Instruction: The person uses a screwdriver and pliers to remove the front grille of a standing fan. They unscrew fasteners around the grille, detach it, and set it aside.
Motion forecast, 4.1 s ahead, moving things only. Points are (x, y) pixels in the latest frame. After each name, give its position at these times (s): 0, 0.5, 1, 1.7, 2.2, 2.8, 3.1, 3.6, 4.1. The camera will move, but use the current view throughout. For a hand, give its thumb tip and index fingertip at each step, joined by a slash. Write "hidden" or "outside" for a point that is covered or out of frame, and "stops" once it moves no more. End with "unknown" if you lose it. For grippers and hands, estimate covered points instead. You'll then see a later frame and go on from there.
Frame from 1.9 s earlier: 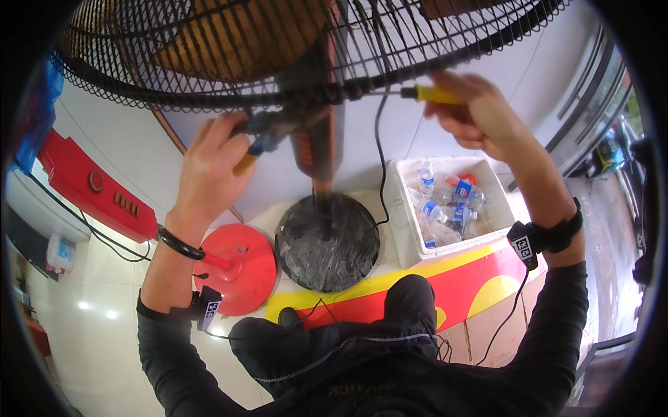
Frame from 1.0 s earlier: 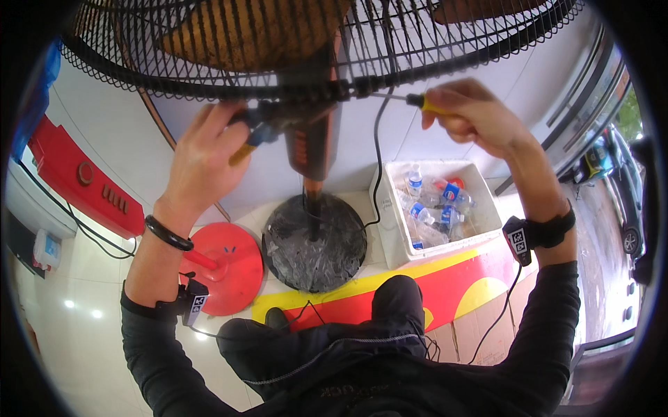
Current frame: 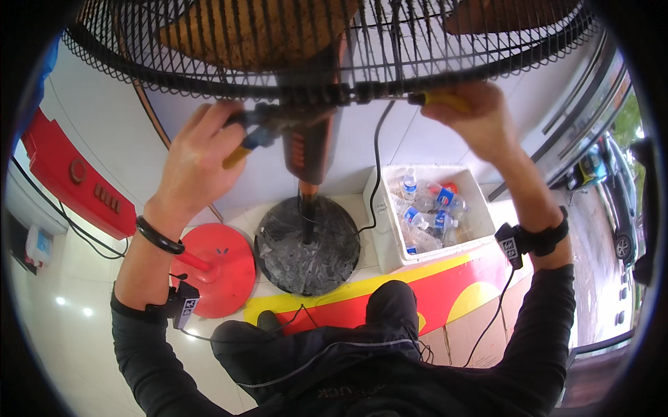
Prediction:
left hand: (231, 147)/(229, 139) (235, 139)/(235, 130) (233, 140)/(229, 133) (237, 136)/(231, 131) (233, 141)/(234, 129) (240, 138)/(233, 132) (240, 140)/(234, 135) (235, 140)/(232, 132) (242, 139)/(235, 132)
right hand: (425, 110)/(423, 94) (432, 110)/(436, 125) (431, 102)/(427, 96) (433, 102)/(428, 119) (432, 109)/(433, 97) (432, 106)/(422, 98) (438, 105)/(435, 91) (430, 100)/(425, 113) (427, 100)/(424, 88)

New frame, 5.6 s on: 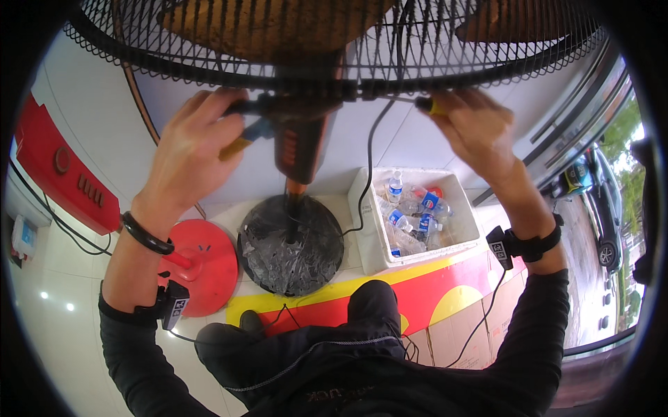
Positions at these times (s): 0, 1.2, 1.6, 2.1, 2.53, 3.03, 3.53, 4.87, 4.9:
yellow-handled screwdriver: (429, 105) (447, 95) (448, 99) (425, 95) (420, 93) (419, 96) (424, 105) (425, 93) (425, 93)
pliers with blue and yellow handles: (263, 118) (324, 243) (308, 314) hidden hidden hidden hidden hidden hidden
left hand: (228, 140)/(226, 131) (299, 254)/(297, 247) (297, 322)/(298, 315) (349, 104)/(352, 93) (350, 107)/(352, 96) (358, 109)/(363, 99) (362, 113)/(365, 98) (350, 103)/(349, 97) (344, 102)/(344, 96)
right hand: (426, 114)/(429, 94) (448, 103)/(446, 84) (448, 109)/(446, 87) (441, 94)/(429, 87) (433, 97)/(428, 87) (427, 106)/(427, 95) (436, 108)/(431, 106) (432, 101)/(431, 87) (433, 101)/(432, 86)

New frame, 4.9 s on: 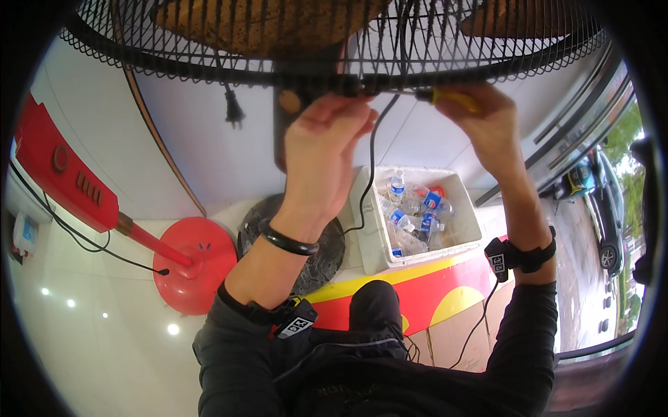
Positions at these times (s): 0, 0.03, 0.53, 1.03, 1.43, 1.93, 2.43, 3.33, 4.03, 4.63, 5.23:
yellow-handled screwdriver: (431, 95) (431, 95) (431, 103) (430, 103) (432, 102) (429, 106) (424, 104) (427, 100) (428, 103) (423, 109) (425, 111)
left hand: (352, 105)/(351, 98) (345, 104)/(346, 97) (336, 100)/(339, 97) (335, 102)/(338, 96) (350, 102)/(351, 94) (346, 103)/(345, 95) (333, 106)/(338, 100) (338, 101)/(340, 98) (341, 104)/(342, 94) (345, 102)/(340, 96) (307, 93)/(319, 84)
right hand: (439, 103)/(437, 88) (439, 103)/(438, 87) (438, 113)/(437, 98) (437, 112)/(434, 103) (438, 116)/(435, 107) (436, 112)/(433, 109) (425, 117)/(430, 95) (434, 111)/(434, 101) (434, 114)/(435, 105) (429, 122)/(427, 110) (430, 123)/(426, 105)

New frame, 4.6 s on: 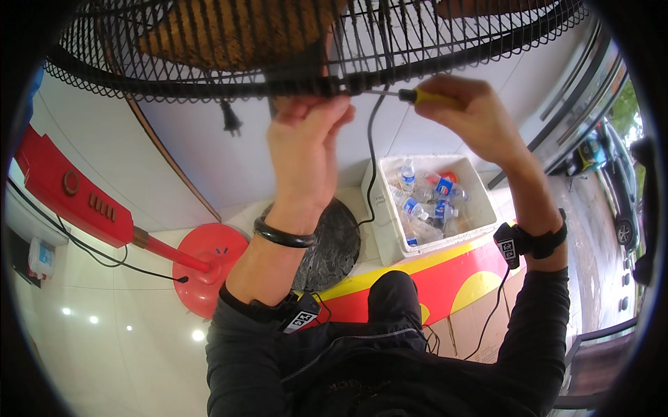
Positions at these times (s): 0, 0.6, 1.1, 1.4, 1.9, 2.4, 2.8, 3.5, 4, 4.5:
yellow-handled screwdriver: (414, 96) (417, 98) (409, 110) (417, 113) (423, 117) (405, 133) (384, 140) (376, 133) (407, 125) (451, 110)
left hand: (334, 100)/(329, 94) (296, 95)/(306, 85) (296, 101)/(288, 80) (293, 102)/(294, 89) (287, 94)/(291, 76) (275, 100)/(281, 85) (283, 99)/(279, 81) (291, 107)/(277, 88) (311, 107)/(296, 94) (291, 109)/(288, 100)
right hand: (421, 108)/(420, 97) (422, 109)/(418, 91) (408, 95)/(391, 82) (411, 83)/(406, 107) (406, 87)/(392, 83) (395, 98)/(391, 93) (379, 99)/(389, 84) (381, 92)/(390, 76) (406, 83)/(401, 71) (448, 74)/(439, 51)

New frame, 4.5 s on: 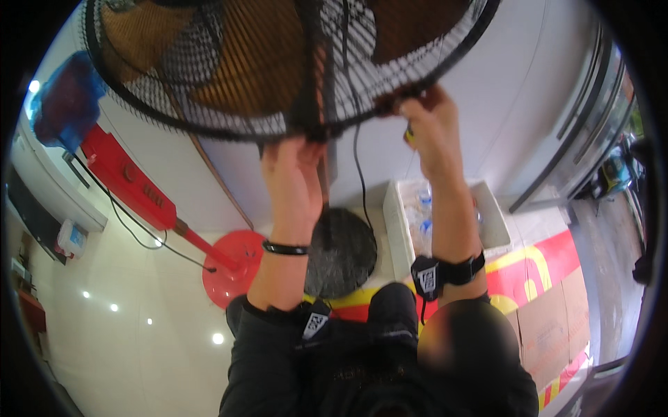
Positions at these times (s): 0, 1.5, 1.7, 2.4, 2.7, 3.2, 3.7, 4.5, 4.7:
yellow-handled screwdriver: (409, 132) (361, 171) (350, 159) (412, 123) (449, 103) (505, 75) (368, 164) (370, 145) (363, 149)
left hand: (296, 137)/(295, 131) (302, 131)/(294, 123) (304, 130)/(294, 123) (296, 135)/(293, 125) (298, 138)/(292, 130) (295, 135)/(292, 123) (299, 133)/(293, 127) (300, 125)/(306, 116) (297, 126)/(297, 115)
right hand: (402, 105)/(399, 87) (342, 136)/(356, 120) (336, 129)/(341, 128) (366, 122)/(375, 107) (406, 94)/(412, 82) (474, 36)/(478, 28) (349, 130)/(369, 103) (346, 119)/(354, 105) (347, 111)/(351, 102)

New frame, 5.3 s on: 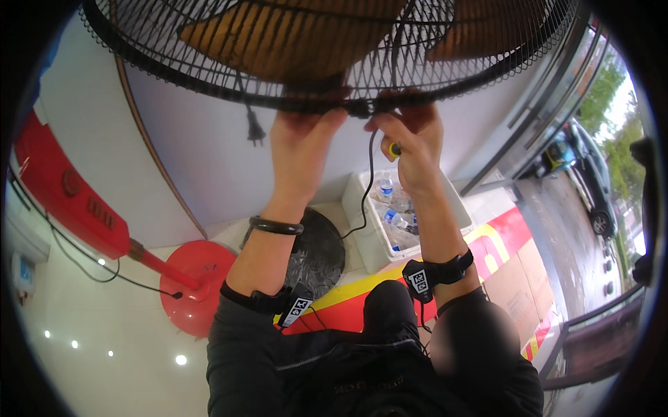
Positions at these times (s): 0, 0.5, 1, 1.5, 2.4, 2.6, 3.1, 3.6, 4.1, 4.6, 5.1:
yellow-handled screwdriver: (395, 149) (411, 149) (362, 167) (365, 249) (439, 126) (435, 129) (426, 122) (429, 118) (425, 119) (416, 122) (425, 123)
pliers with blue and yellow handles: hidden (320, 328) (320, 328) (332, 334) (336, 181) (328, 165) (337, 153) (342, 156) (351, 160) (356, 158) (359, 155)
left hand: (339, 110)/(330, 90) (329, 218)/(335, 198) (322, 320)/(326, 313) (319, 351)/(325, 336) (316, 234)/(322, 198) (319, 203)/(309, 153) (327, 187)/(315, 140) (333, 190)/(317, 139) (344, 191)/(317, 143) (340, 187)/(318, 144) (346, 180)/(325, 141)
right hand: (381, 116)/(393, 95) (403, 117)/(412, 93) (344, 140)/(341, 128) (363, 255)/(366, 253) (433, 142)/(431, 123) (428, 137)/(425, 117) (421, 134)/(416, 115) (420, 131)/(419, 110) (416, 131)/(418, 111) (411, 136)/(412, 115) (420, 137)/(419, 116)

